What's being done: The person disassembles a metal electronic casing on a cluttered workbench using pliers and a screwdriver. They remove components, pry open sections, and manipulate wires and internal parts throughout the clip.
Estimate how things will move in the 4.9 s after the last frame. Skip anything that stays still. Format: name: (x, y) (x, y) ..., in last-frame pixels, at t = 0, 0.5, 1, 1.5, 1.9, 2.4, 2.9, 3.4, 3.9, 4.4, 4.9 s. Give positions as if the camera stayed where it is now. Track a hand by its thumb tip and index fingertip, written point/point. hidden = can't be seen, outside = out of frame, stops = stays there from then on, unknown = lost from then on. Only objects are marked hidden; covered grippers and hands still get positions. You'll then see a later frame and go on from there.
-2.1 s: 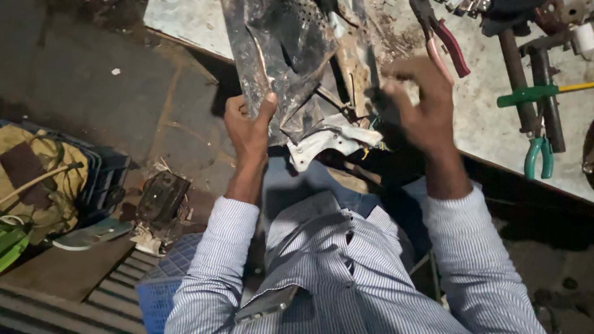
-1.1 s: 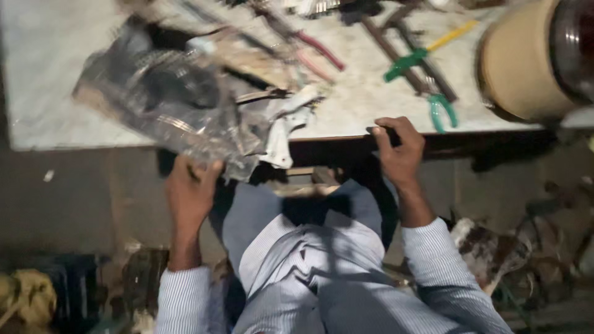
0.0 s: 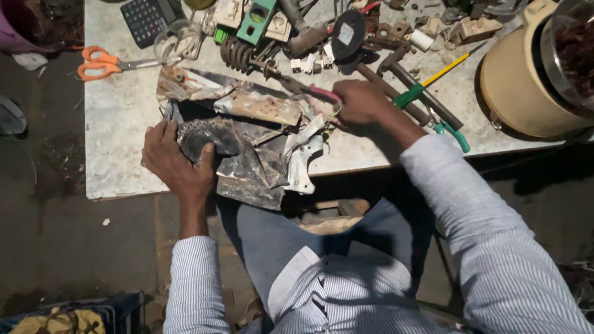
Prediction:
crumpled metal casing: (239, 135) (243, 135) (242, 141) (242, 141) (241, 142) (236, 139) (232, 139) (240, 139) (250, 139) (241, 145) (228, 147)
red and pink handled pliers: (314, 93) (419, 134) (332, 195) (330, 182) (334, 178) (335, 173) (334, 179) (325, 193) (324, 200) (327, 190) (321, 186)
left hand: (213, 140)/(173, 122) (215, 137)/(174, 118) (251, 125)/(221, 106) (256, 125)/(227, 114) (260, 127)/(227, 118) (254, 127)/(228, 115) (253, 124)/(227, 114) (261, 128)/(234, 115) (258, 133)/(236, 116) (252, 127)/(229, 113) (251, 127)/(229, 114)
right hand: (340, 107)/(340, 100) (409, 166)/(403, 129) (359, 225)/(327, 199) (354, 210)/(328, 185) (343, 205)/(337, 200) (345, 195)/(348, 192) (347, 207)/(345, 205) (342, 231)/(331, 222) (337, 235)/(323, 231) (335, 199)/(333, 188) (338, 185)/(339, 171)

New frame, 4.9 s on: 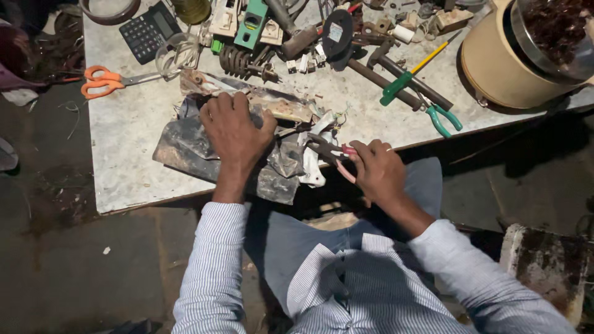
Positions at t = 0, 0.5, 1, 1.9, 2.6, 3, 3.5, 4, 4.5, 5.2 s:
crumpled metal casing: (247, 135) (245, 136) (250, 136) (249, 133) (256, 131) stops
red and pink handled pliers: (339, 156) (333, 158) (339, 153) (349, 137) (351, 127) (352, 139) (351, 165) (378, 160) (370, 183) (414, 136)
right hand: (353, 157)/(352, 144) (331, 192)/(349, 150) (352, 173)/(356, 135) (362, 147)/(374, 129) (381, 131)/(364, 124) (380, 152)/(365, 141) (363, 188)/(359, 188) (390, 180)/(384, 177) (378, 201)/(359, 196) (410, 157)/(420, 129)

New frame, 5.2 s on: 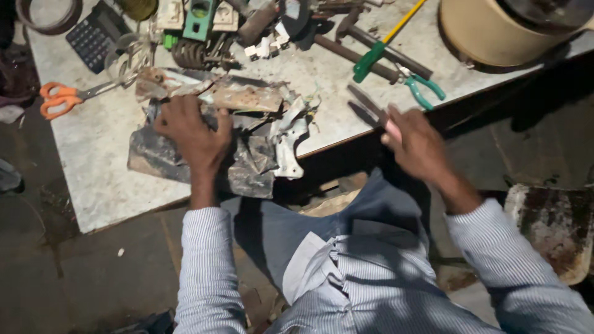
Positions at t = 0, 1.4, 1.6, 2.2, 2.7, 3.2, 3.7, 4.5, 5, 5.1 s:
crumpled metal casing: (217, 130) (216, 133) (214, 136) (211, 132) (210, 134) (199, 130) (202, 131) (206, 129) (210, 133) (209, 134)
red and pink handled pliers: (382, 116) (424, 57) stops
green and yellow screwdriver: (388, 38) hidden (425, 160) (374, 182) (313, 150) (281, 116) (262, 109) (260, 85) (391, 103) (398, 109)

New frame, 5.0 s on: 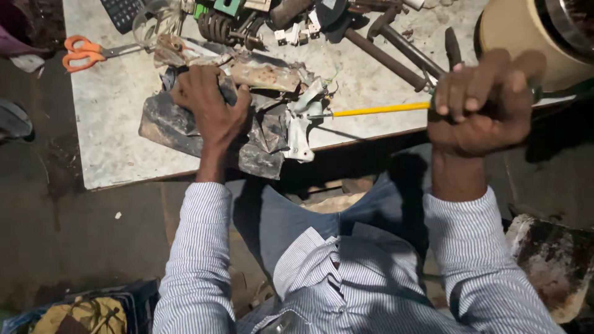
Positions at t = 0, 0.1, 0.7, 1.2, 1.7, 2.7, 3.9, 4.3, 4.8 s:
crumpled metal casing: (230, 106) (229, 106) (224, 102) (216, 97) (216, 96) (230, 101) (258, 107) (252, 108) (244, 105)
green and yellow screwdriver: (418, 107) (423, 114) (363, 50) (389, 37) (412, 27) (414, 32) stops
left hand: (245, 91)/(221, 76) (245, 90)/(220, 75) (243, 88)/(218, 74) (241, 86)/(215, 73) (241, 87)/(215, 73) (240, 86)/(216, 74) (255, 91)/(236, 75) (261, 89)/(242, 69) (258, 88)/(237, 72)
right hand: (523, 82)/(505, 87) (532, 99)/(509, 107) outside (354, 35)/(365, 20) (341, 61)/(344, 42) (307, 112)/(300, 101) (321, 137)/(307, 117) (318, 143)/(304, 123) (309, 147)/(299, 124)

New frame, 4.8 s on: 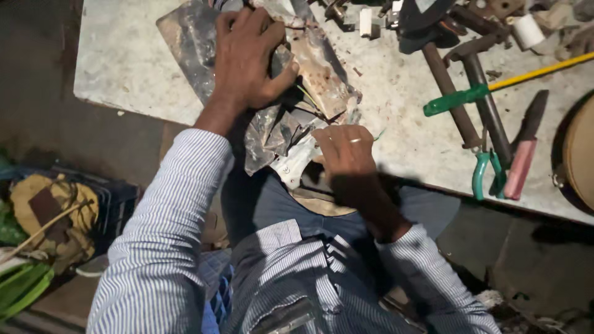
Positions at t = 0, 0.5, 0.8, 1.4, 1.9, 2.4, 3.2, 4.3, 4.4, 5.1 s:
crumpled metal casing: (269, 82) (257, 80) (256, 76) (240, 65) (230, 61) (236, 64) (241, 81) (261, 73) (261, 77) (267, 85)
left hand: (293, 69)/(279, 38) (288, 65)/(273, 35) (289, 64)/(270, 33) (281, 55)/(257, 29) (279, 53)/(248, 21) (278, 53)/(245, 22) (280, 80)/(244, 36) (280, 98)/(242, 69) (280, 107)/(241, 81) (285, 127)/(245, 98)
right hand: (317, 158)/(318, 132) (312, 153)/(315, 127) (317, 147)/(322, 120) (328, 122)/(335, 111) (333, 109)/(336, 100) (330, 106)/(338, 98) (354, 86)/(348, 76) (393, 148)/(395, 138) (391, 149)/(394, 139) (383, 153)/(386, 141)

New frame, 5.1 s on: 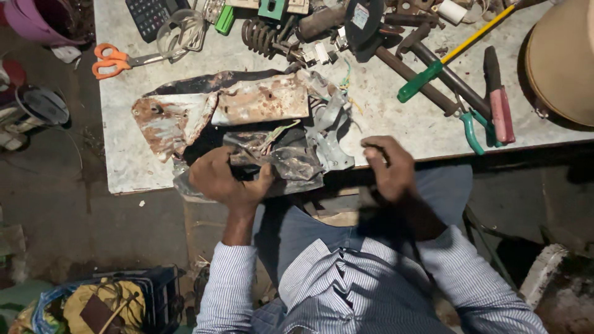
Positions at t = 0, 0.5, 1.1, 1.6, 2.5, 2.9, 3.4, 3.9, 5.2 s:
crumpled metal casing: (246, 133) (254, 135) (256, 144) (211, 130) (260, 78) (259, 82) (257, 85) (265, 85) (257, 74)
green and yellow screwdriver: (448, 57) (448, 57) (448, 57) (448, 57) (448, 57) (448, 57) (448, 57) (451, 68) (409, 186)
left hand: (272, 160)/(233, 150) (263, 129)/(230, 113) (264, 177)/(268, 166) (233, 175)/(234, 117) (291, 55)/outside (291, 60)/outside (303, 53)/(271, 1) (306, 50)/(279, 2) (312, 63)/(277, 3)
right hand: (368, 153)/(366, 142) (331, 170)/(348, 163) (322, 179)/(340, 172) (360, 148)/(357, 135) (377, 151)/(385, 140) (374, 151)/(382, 143) (392, 136)/(400, 125) (407, 87)/(423, 86) (426, 225)/(429, 206)

